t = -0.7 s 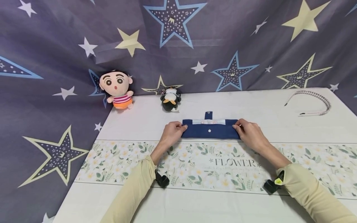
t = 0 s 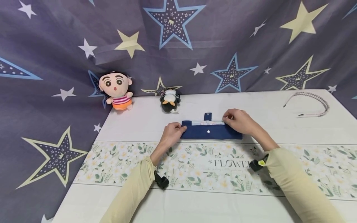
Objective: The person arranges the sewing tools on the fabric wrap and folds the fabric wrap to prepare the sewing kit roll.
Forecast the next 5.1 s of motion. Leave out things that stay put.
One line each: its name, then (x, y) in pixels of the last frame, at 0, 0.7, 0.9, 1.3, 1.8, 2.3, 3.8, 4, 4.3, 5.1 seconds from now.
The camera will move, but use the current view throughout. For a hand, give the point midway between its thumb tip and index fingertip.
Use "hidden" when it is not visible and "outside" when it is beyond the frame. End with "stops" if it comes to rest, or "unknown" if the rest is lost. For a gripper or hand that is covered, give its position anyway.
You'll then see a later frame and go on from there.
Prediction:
right hand: (219, 119) (205, 112) (204, 113) (205, 119) (205, 127) (205, 131) (205, 136) (206, 135) (219, 130) (233, 130)

